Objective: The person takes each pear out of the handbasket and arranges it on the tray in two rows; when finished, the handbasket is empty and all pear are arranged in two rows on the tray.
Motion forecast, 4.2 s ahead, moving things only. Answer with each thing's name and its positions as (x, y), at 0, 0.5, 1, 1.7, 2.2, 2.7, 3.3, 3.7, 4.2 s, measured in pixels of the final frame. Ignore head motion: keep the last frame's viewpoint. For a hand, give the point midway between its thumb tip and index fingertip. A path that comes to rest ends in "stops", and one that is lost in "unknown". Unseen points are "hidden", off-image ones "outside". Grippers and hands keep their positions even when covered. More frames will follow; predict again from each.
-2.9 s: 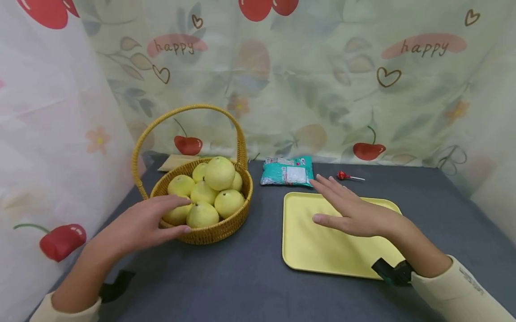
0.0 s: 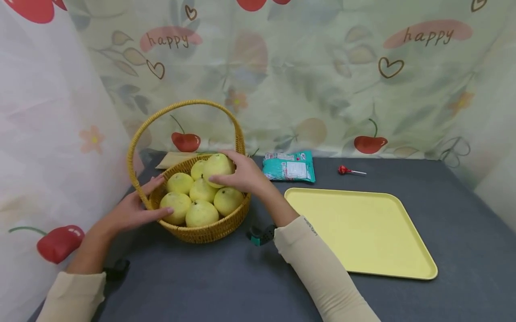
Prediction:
yellow-green pear: (218, 170) (219, 170) (230, 169) (274, 175) (293, 189) (297, 191) stops
right hand: (216, 163) (217, 163) (225, 159) (266, 167) (288, 182) (292, 184) (288, 176) (270, 171) (241, 181)

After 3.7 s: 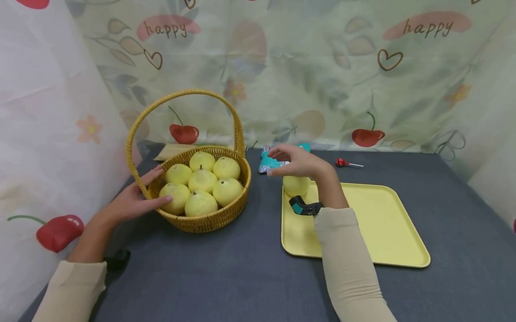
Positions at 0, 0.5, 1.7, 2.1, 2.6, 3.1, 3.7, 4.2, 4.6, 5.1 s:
yellow-green pear: (228, 191) (228, 191) (226, 191) (226, 191) (225, 188) (228, 180) (251, 167) (287, 156) (319, 155) (329, 173)
right hand: (268, 164) (239, 173) (226, 192) (227, 192) (226, 188) (226, 174) (250, 160) (283, 148) (313, 148) (322, 167)

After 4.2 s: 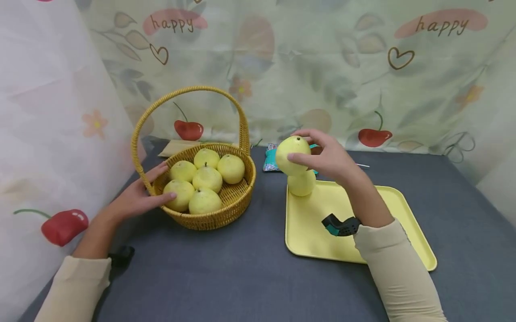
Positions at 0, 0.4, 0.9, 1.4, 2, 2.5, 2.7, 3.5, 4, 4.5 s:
yellow-green pear: (293, 156) (326, 155) (336, 174) (332, 186) stops
right hand: (289, 148) (319, 147) (328, 167) (323, 180) (324, 181) (323, 183) (322, 184) (322, 180) (314, 158) (253, 171)

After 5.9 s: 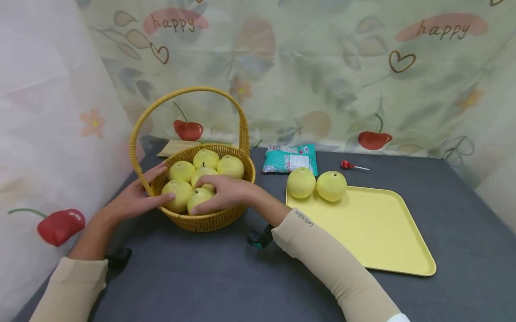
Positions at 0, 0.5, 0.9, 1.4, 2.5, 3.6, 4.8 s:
yellow-green pear: (202, 202) (204, 194) (208, 186) (218, 182) (257, 176) (317, 164) (374, 177)
right hand: (197, 198) (199, 188) (208, 178) (216, 173) (254, 167) (312, 155) (367, 168)

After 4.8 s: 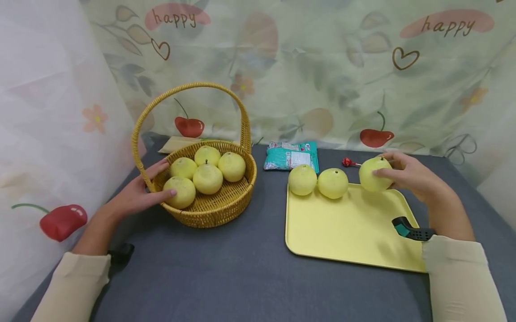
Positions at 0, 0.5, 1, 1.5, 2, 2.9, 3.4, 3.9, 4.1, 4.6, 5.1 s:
yellow-green pear: (376, 174) (369, 186) (365, 188) (364, 187) stops
right hand: (368, 165) (363, 176) (359, 178) (357, 178) (356, 177) (355, 176) (354, 155) (297, 146) (269, 149) (229, 160) (232, 173)

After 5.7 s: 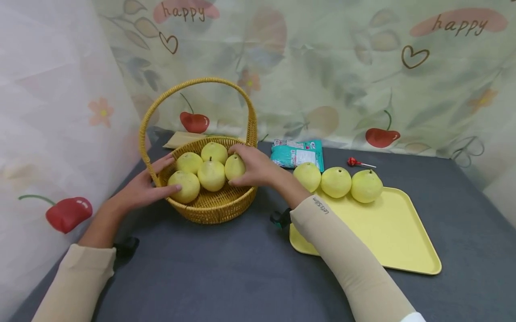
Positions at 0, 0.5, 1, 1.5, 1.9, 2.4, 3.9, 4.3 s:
yellow-green pear: (237, 168) (236, 167) (233, 165) (238, 162) (252, 161) (280, 157) (402, 171) (403, 181)
right hand: (230, 168) (230, 165) (225, 161) (229, 157) (243, 156) (272, 151) (390, 160) (391, 171)

